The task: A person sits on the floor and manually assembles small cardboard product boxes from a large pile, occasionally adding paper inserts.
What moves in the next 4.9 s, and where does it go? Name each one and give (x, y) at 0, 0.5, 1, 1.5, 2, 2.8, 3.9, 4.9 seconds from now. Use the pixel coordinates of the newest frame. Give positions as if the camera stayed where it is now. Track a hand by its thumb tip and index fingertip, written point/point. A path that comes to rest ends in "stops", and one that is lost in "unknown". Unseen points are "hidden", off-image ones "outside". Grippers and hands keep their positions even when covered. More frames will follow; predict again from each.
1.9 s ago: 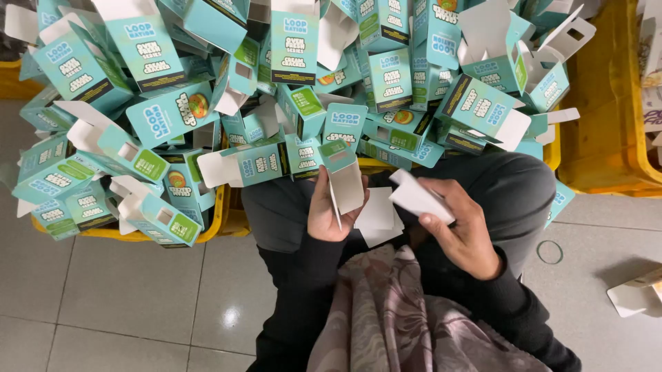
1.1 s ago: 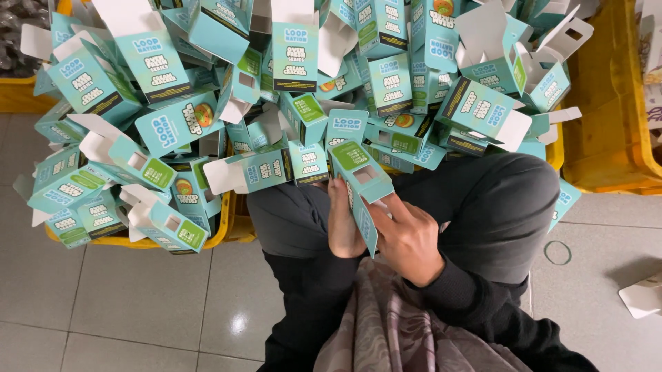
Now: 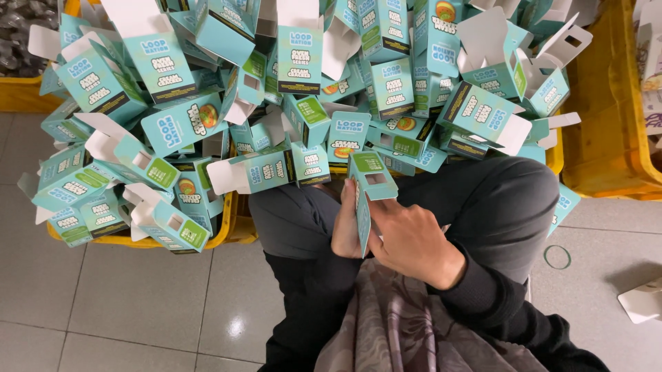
teal cardboard box: (370, 186) (370, 185) (366, 187) (406, 207) (655, 66) (592, 40) (573, 77) (534, 119)
teal cardboard box: (482, 116) (482, 116) (482, 116) (482, 116) (482, 116) (482, 116) (482, 116) (424, 187)
left hand: (348, 177)/(359, 169) (343, 174)/(372, 178) (345, 181)/(373, 185) (377, 196)/(401, 207) (356, 186)/(390, 182) (310, 193)/(338, 180) (339, 190)/(369, 180) (449, 225)/(421, 168)
right hand: (371, 227)/(370, 206) (380, 236)/(362, 197) (385, 214)/(360, 203) (404, 232)/(422, 180) (649, 73)/outside (575, 42)/outside (533, 102)/(611, 74) (600, 202)/(628, 196)

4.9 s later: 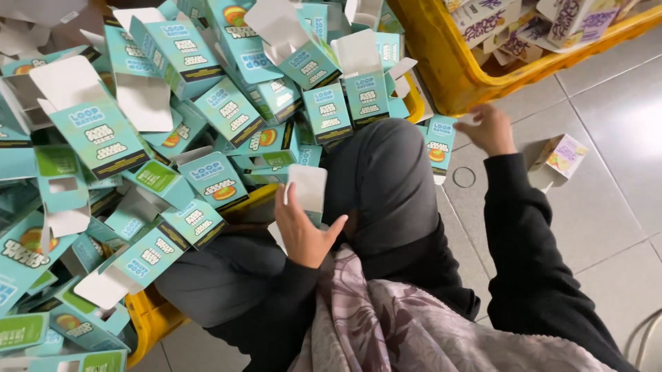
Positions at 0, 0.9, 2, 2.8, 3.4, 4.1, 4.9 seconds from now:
teal cardboard box: (306, 198) (115, 35) (223, 39) stops
teal cardboard box: (440, 145) (440, 143) (452, 148) (298, 234) (257, 223) (258, 260) (241, 237)
left hand: (348, 217)/(294, 183) (126, 27)/(62, 7) (192, 50)/(108, 20) (295, 281)/(320, 192) (271, 211)/(268, 216) (243, 271)/(282, 232) (255, 240)/(230, 222)
right hand: (457, 127)/(473, 112) (443, 162)/(453, 153) (463, 162)/(469, 168) (331, 215)/(341, 214) (332, 206)/(328, 190) (308, 235)/(291, 199) (304, 211)/(290, 191)

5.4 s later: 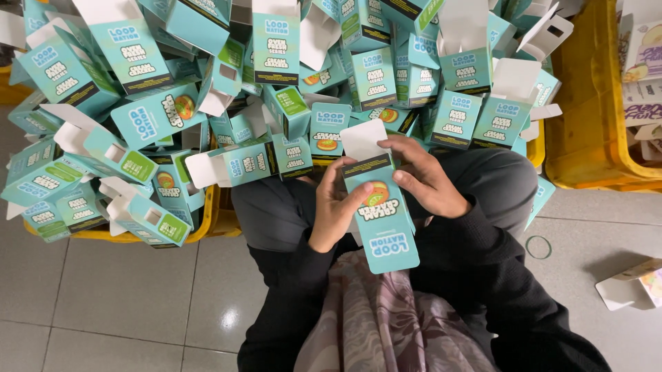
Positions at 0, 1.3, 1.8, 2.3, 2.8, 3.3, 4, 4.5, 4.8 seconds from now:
teal cardboard box: (376, 200) (388, 203) (387, 201) (329, 176) (315, 179) (306, 181) (306, 181) (322, 181) (325, 180)
white paper insert: (368, 212) (368, 212) (368, 212) (368, 212) (356, 208) (366, 208) (370, 207) (363, 211) (384, 203)
left hand: (371, 187)/(358, 159) (409, 226)/(348, 161) (410, 222)/(345, 160) (305, 163)/(315, 147) (310, 171)/(331, 163) (297, 173)/(322, 164) (295, 173)/(321, 164) (304, 168)/(327, 164) (307, 164)/(331, 163)
right hand: (394, 171)/(379, 144) (400, 175)/(397, 166) (386, 197)/(387, 171) (403, 163)/(407, 140) (368, 227)/(360, 188) (373, 238)/(369, 189) (374, 220)/(372, 196) (372, 229)/(363, 193) (380, 216)/(382, 193)

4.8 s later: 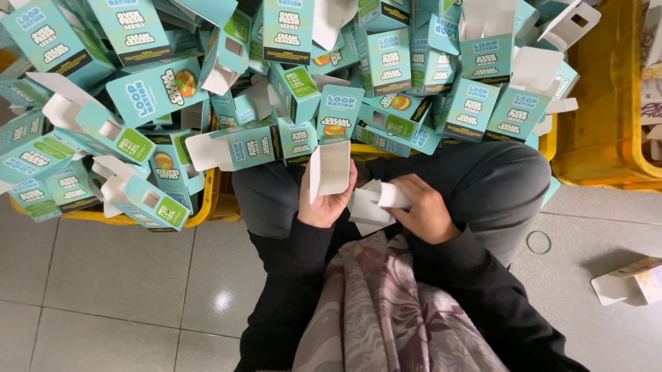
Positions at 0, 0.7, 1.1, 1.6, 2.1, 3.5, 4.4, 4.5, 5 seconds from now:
teal cardboard box: (330, 169) (372, 172) (372, 176) (377, 178) (378, 178) (368, 171) (434, 168) (431, 165) (396, 164)
white paper insert: (391, 195) (403, 178) (406, 181) hidden hidden hidden hidden hidden hidden
left hand: (313, 152)/(337, 153) (349, 156)/(371, 161) (348, 159)/(369, 165) (348, 152)/(367, 164) (358, 155)/(382, 167) (341, 150)/(361, 165) (365, 184)/(389, 149) (411, 218)/(381, 142) (396, 199)/(354, 140)
right hand: (385, 209)/(389, 185) (400, 187)/(399, 163) (390, 187)/(388, 182) (388, 223)/(384, 192) (396, 190)/(383, 201) (393, 190)/(377, 183) (437, 201)/(468, 136) (432, 189)/(487, 118) (406, 189)/(446, 127)

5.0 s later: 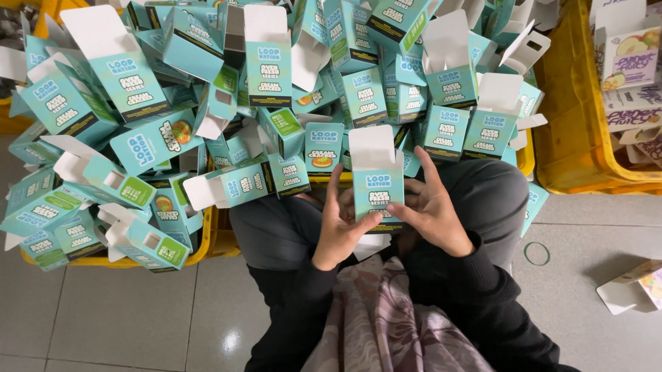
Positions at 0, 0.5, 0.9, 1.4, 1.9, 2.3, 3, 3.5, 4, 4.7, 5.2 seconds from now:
teal cardboard box: (378, 186) (392, 53) (323, 62) (343, 91) stops
teal cardboard box: (536, 202) (536, 202) (536, 202) (536, 202) (536, 202) (536, 202) (538, 204) (612, 208) (455, 190) (379, 201) (375, 197)
left hand: (381, 219)/(337, 167) (336, 202)/(314, 175) (327, 205)/(313, 182) (323, 201)/(309, 181) (345, 198)/(335, 179) (348, 200)/(338, 181) (351, 201)/(341, 182) (359, 206)/(350, 182) (425, 232)/(382, 175) (387, 212)/(372, 207) (374, 214)/(374, 177)
right hand: (389, 209)/(419, 148) (406, 78)/(413, 51) (323, 102)/(341, 61) (551, 128)/(561, 127) (533, 218)/(561, 203) (539, 218)/(541, 219) (517, 221)/(531, 222) (593, 228)/(608, 225) (432, 226)/(425, 194) (407, 225)/(413, 192) (409, 229)/(412, 197)

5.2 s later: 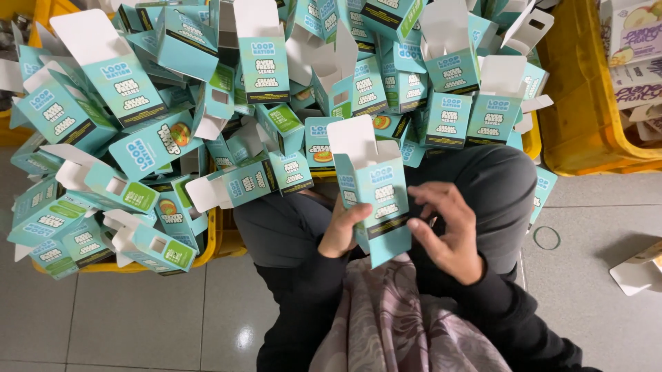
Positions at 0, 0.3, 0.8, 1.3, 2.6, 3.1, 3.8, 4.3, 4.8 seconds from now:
teal cardboard box: (372, 191) (376, 185) (383, 208) (374, 211) (382, 207) (386, 182) (380, 189) (381, 192) (368, 194)
left hand: (374, 208)/(373, 170) (346, 177)/(369, 165) (371, 206)/(374, 175) (375, 210)/(359, 173) (384, 202)/(359, 170) (401, 219)/(343, 159) (399, 223)/(347, 161) (401, 225)/(352, 161) (391, 223)/(348, 157)
right hand: (410, 222)/(411, 189) (407, 198)/(404, 156) (402, 175)/(399, 142) (388, 213)/(389, 161) (388, 181)/(395, 165) (392, 168)/(390, 159) (391, 177)/(385, 167) (388, 177)/(385, 169) (384, 179)/(367, 171)

